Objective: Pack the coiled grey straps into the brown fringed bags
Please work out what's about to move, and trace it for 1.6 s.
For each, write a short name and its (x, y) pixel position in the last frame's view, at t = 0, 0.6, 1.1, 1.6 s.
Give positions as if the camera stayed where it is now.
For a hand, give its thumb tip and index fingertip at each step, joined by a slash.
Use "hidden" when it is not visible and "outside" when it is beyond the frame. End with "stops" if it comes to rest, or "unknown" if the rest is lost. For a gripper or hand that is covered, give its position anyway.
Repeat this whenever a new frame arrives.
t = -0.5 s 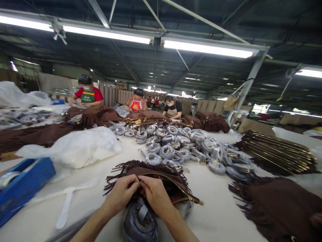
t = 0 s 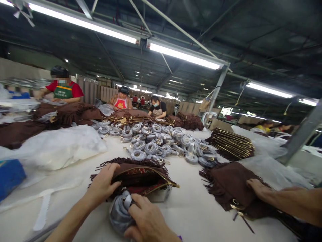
brown fringed bag: (135, 177) (137, 180) (140, 188) (140, 192)
left hand: (117, 179)/(120, 174) (112, 187)/(118, 193) (159, 224)/(168, 223) (173, 218)/(175, 209)
right hand: (125, 237)/(127, 213) (152, 188)/(147, 188) (188, 198)/(173, 182) (181, 215)/(173, 202)

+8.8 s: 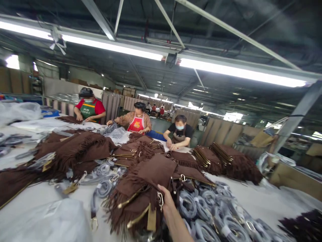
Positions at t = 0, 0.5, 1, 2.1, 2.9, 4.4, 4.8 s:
stack of brown fringed bags: (141, 192) (133, 231) outside outside outside hidden hidden
brown fringed bag: (153, 171) (148, 200) (150, 199) outside hidden hidden hidden
right hand: (158, 185)/(155, 189) (164, 240)/(164, 214) (167, 208)/(167, 205) unknown

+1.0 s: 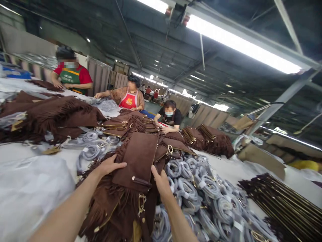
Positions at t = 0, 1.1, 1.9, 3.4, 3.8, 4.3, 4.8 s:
stack of brown fringed bags: (123, 195) outside outside outside outside stops
brown fringed bag: (137, 160) outside outside hidden hidden hidden hidden
left hand: (126, 163)/(120, 156) outside outside unknown

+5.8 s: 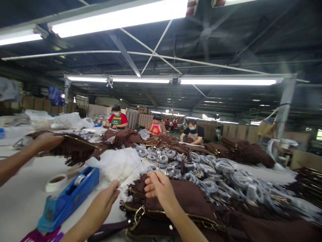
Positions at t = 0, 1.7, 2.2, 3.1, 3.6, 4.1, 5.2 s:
brown fringed bag: (179, 200) (181, 197) (189, 197) (173, 197) stops
coiled grey strap: hidden hidden (193, 178) outside outside outside outside
left hand: (120, 190)/(119, 195) outside (197, 174)/(194, 171) (218, 232)/(218, 211) (222, 229)/(220, 233) (221, 230)/(215, 231) (222, 241)/outside
right hand: (148, 171)/(146, 177) (249, 210)/(235, 211) (237, 212)/(226, 216) outside outside outside outside

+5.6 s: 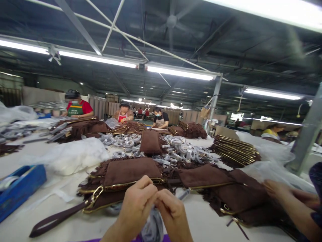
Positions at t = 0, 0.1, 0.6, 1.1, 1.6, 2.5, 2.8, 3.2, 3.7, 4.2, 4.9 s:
coiled grey strap: (152, 226) (149, 226) (159, 230) (147, 206) (128, 204) (123, 200) (124, 202) (124, 201) (124, 203) (113, 199) (115, 194)
left hand: (157, 190)/(156, 204) (148, 190)/(150, 189) (120, 164)/(121, 170) (118, 155)/(118, 162) (114, 160)/(113, 166) (111, 165)/(112, 164) (114, 169)/(119, 174) (109, 174)/(119, 175) (117, 168)/(116, 174) (123, 167)/(125, 172) (124, 168)/(123, 176)
right hand: (154, 199)/(150, 204) (156, 199)/(156, 200) (150, 193)/(153, 198) (137, 183)/(134, 187) (123, 178)/(121, 182) (115, 178)/(113, 181) (117, 178)/(115, 179) (117, 179)/(118, 181) (120, 173)/(120, 175) (129, 157)/(128, 160) (134, 154)/(130, 157)

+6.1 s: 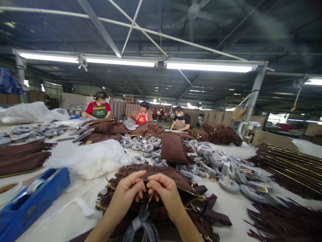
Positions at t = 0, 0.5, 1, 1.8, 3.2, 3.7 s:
brown fringed bag: (156, 187) (156, 186) (156, 185) (157, 187) (155, 189) (154, 193)
coiled grey strap: (141, 228) (141, 230) (141, 231) (141, 236) hidden hidden
left hand: (145, 183)/(146, 177) (147, 185)/(148, 186) (148, 187)/(146, 186) (146, 190)/(145, 190) (128, 184)/(135, 185) (111, 216)/(117, 212)
right hand: (149, 181)/(147, 181) (150, 184)/(148, 186) (150, 186)/(148, 189) (150, 188)/(146, 194) (151, 195)/(151, 187) (144, 234)/(143, 212)

